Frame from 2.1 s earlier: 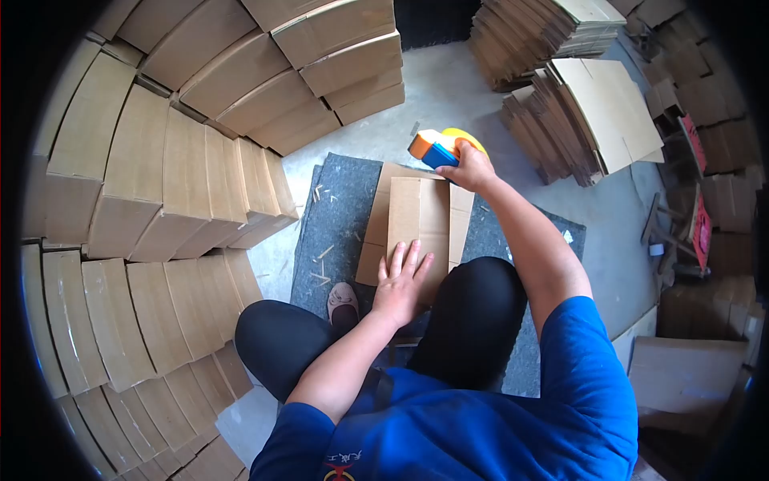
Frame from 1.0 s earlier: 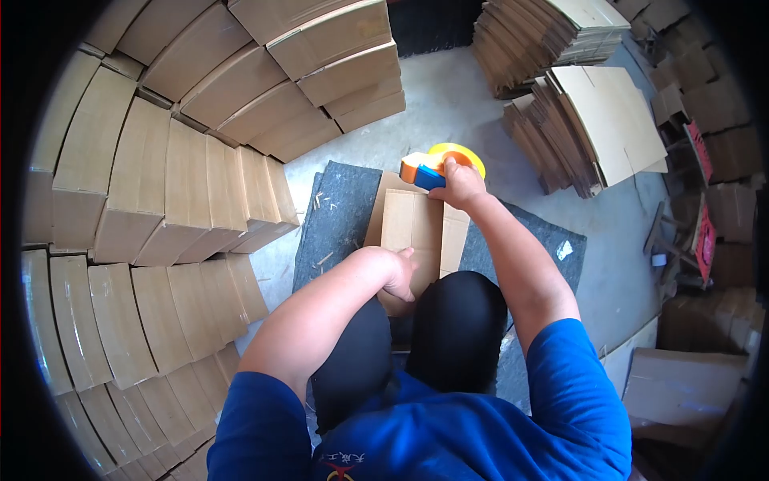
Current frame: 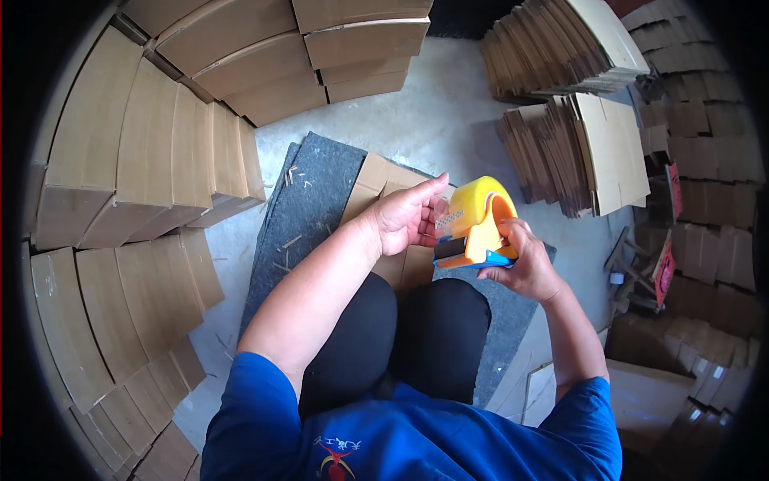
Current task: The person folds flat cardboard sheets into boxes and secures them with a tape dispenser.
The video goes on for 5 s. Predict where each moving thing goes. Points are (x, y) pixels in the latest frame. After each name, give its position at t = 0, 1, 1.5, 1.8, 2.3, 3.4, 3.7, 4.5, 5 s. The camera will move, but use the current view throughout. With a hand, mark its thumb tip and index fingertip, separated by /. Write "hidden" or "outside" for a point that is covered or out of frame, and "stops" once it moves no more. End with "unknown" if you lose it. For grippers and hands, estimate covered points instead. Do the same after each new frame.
blue and orange tape dispenser with yellow roll: (476, 226) (446, 230) (449, 225) (453, 217) (462, 217) (460, 215) (463, 218) (493, 226) (464, 224)
left hand: (442, 174)/(443, 211) (388, 184)/(389, 182) (347, 186)/(348, 189) (342, 188)/(343, 190) (362, 194)/(364, 197) (386, 186)/(391, 179) (391, 167)/(390, 163) (428, 194)/(413, 194) (426, 193)/(413, 193)
right hand: (477, 279)/(495, 235) (450, 267)/(466, 224) (444, 231)/(471, 220) (446, 218)/(477, 217) (455, 215)/(484, 216) (455, 213)/(480, 214) (456, 215)/(482, 216) (490, 225)/(504, 221) (462, 222)/(471, 224)

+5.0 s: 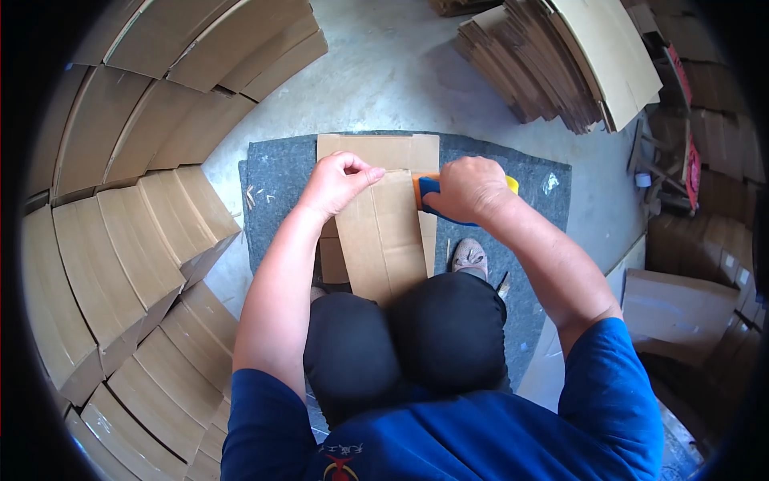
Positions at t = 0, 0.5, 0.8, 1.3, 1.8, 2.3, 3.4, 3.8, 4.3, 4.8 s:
blue and orange tape dispenser with yellow roll: (442, 196) (457, 195) (467, 208) (539, 307) outside (442, 406) (451, 322) (452, 322) (464, 320) (465, 307)
folded cardboard box: (381, 234) (380, 234) (385, 252) stops
left hand: (382, 173)/(368, 177) (322, 159)/(335, 157) (300, 179)/(295, 174) (386, 307)/(394, 257) outside (398, 375)/(406, 368) (348, 290)/(352, 287) (356, 325)/(350, 309) (410, 327)/(391, 296) unknown
right hand: (438, 196)/(453, 191) (428, 203)/(411, 164) (433, 216)/(439, 184) (554, 345)/(562, 266) outside/(522, 466) (450, 422)/(452, 380) (451, 329)/(465, 302) (450, 331)/(465, 299) (469, 330)/(478, 297) (463, 313)/(485, 295)

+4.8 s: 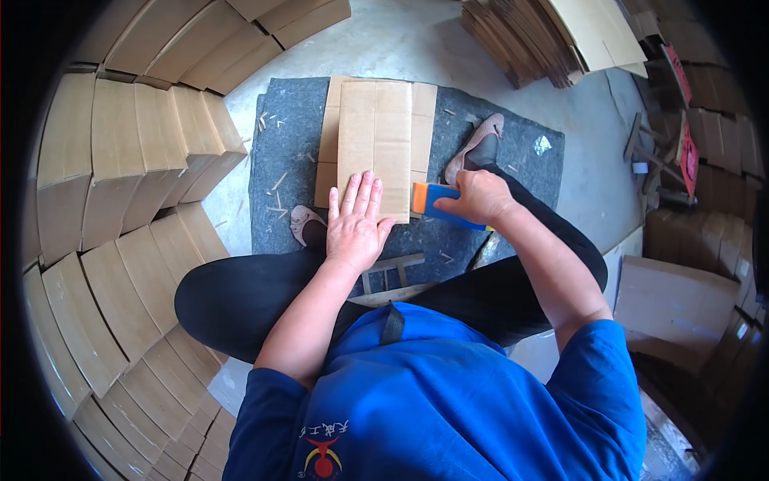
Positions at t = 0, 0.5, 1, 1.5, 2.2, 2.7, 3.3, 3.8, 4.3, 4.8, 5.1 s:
blue and orange tape dispenser with yellow roll: (446, 203) (453, 241) (386, 250) (488, 171) (499, 194) (500, 188) (417, 223) (386, 171) (371, 162) (378, 156) (378, 156)
folded cardboard box: (374, 148) (375, 148) (375, 151) (367, 159) (384, 165) (379, 160) stops
right hand: (442, 206)/(466, 196) (407, 243)/(412, 228) (380, 255)/(392, 236) (450, 184)/(453, 146) (449, 192)/(457, 162) (504, 202)/(510, 172) (405, 253)/(404, 204) (358, 174)/(374, 148) (336, 163)/(357, 144) (321, 216)/(293, 198) (332, 205)/(306, 193)

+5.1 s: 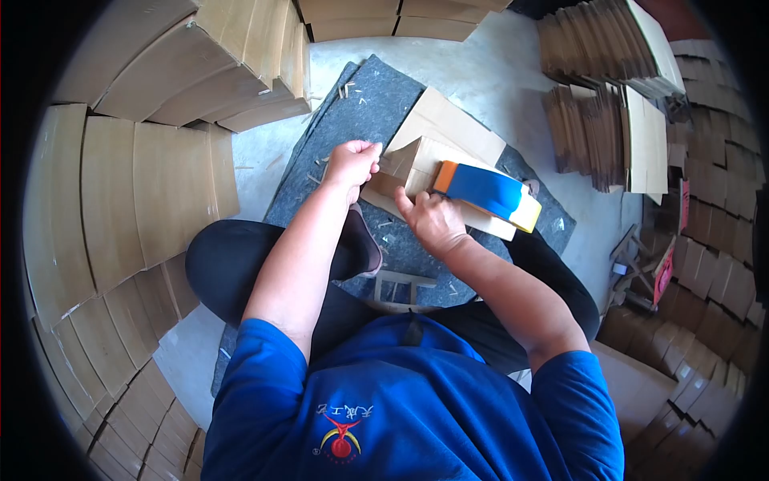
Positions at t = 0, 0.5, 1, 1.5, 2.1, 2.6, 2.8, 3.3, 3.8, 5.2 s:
blue and orange tape dispenser with yellow roll: (487, 192) (487, 192) (487, 192) (473, 189) (534, 222) (534, 223) (533, 223) (534, 221) (544, 230) (522, 243)
folded cardboard box: (447, 186) (447, 186) (448, 186) (457, 187) (462, 192) (479, 197) (474, 195) (474, 198) (480, 195) (479, 194)
left hand: (381, 145)/(380, 151) (401, 158)/(390, 157) (408, 160)/(407, 162) (425, 149)/(409, 143) (421, 150)/(409, 147) (442, 163)/(446, 137) (478, 205)/(477, 186) (479, 222)/(485, 201) (508, 238)/(509, 190) (513, 234)/(523, 211)
right hand: (420, 212)/(401, 188) (413, 207)/(398, 186) (433, 245)/(423, 206) (483, 188)/(501, 197) (559, 224)/(555, 222) (559, 225)/(556, 227) (558, 225)/(555, 227) (554, 224)/(553, 224) (568, 232)/(563, 234) (505, 249)/(522, 213)

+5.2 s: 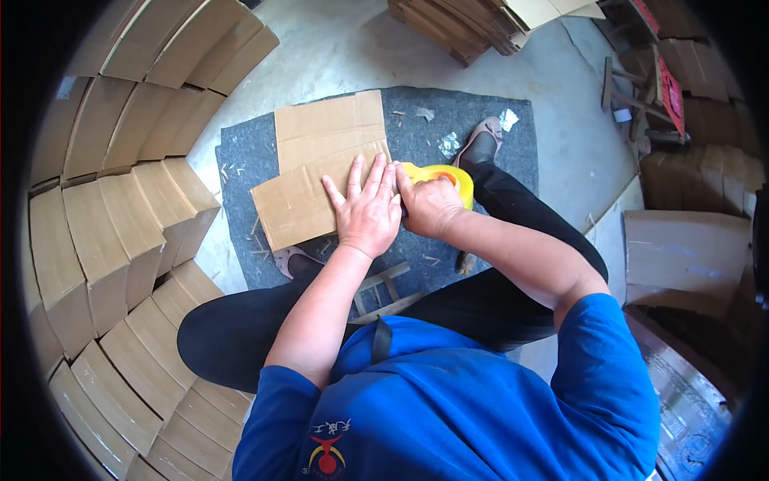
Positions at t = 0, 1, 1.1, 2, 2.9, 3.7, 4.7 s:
blue and orange tape dispenser with yellow roll: (442, 185) (447, 213) (459, 227) (373, 198) hidden hidden hidden
folded cardboard box: (324, 196) (319, 201) (320, 206) (145, 273) hidden hidden hidden
left hand: (396, 199)/(391, 167) (270, 218)/(258, 215) (267, 222)/(270, 218) (204, 391)/(145, 329) unknown
right hand: (406, 216)/(400, 164) (412, 233)/(400, 174) (407, 242)/(413, 178) (342, 204)/(345, 124) unknown

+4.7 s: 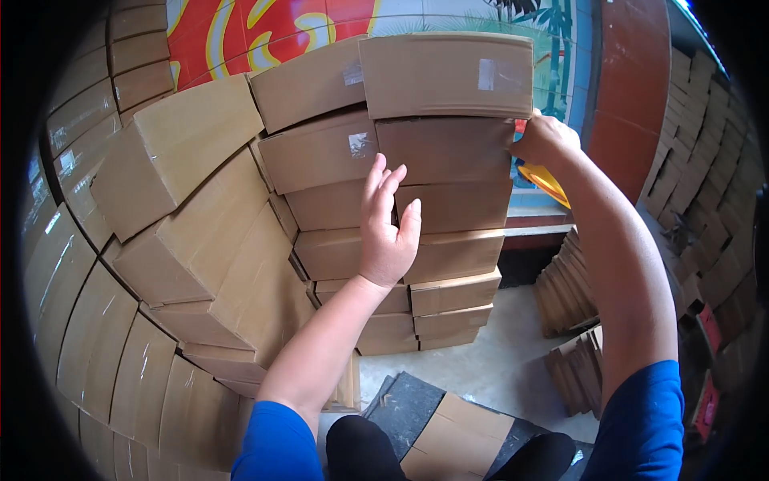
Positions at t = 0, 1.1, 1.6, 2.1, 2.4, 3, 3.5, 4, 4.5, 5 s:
blue and orange tape dispenser with yellow roll: (541, 176) (524, 194) (522, 429) (533, 444) (537, 440) (545, 462) (560, 461) (560, 461) (572, 459) (574, 453)
left hand: (416, 203)/(402, 168) (431, 397)/(436, 393) (439, 412)/(443, 406) (420, 445)/(405, 437) (433, 451)/(413, 439) (453, 448)/(450, 444) (435, 432)/(431, 432) outside outside outside
right hand: (519, 145)/(534, 124) (521, 204)/(528, 156) (522, 434)/(540, 416) (531, 456)/(544, 440) (536, 453)/(550, 438) (548, 471)/(564, 456) (560, 452)/(586, 450) (555, 454)/(583, 453) (571, 443)/(599, 445) (570, 439)/(602, 436)

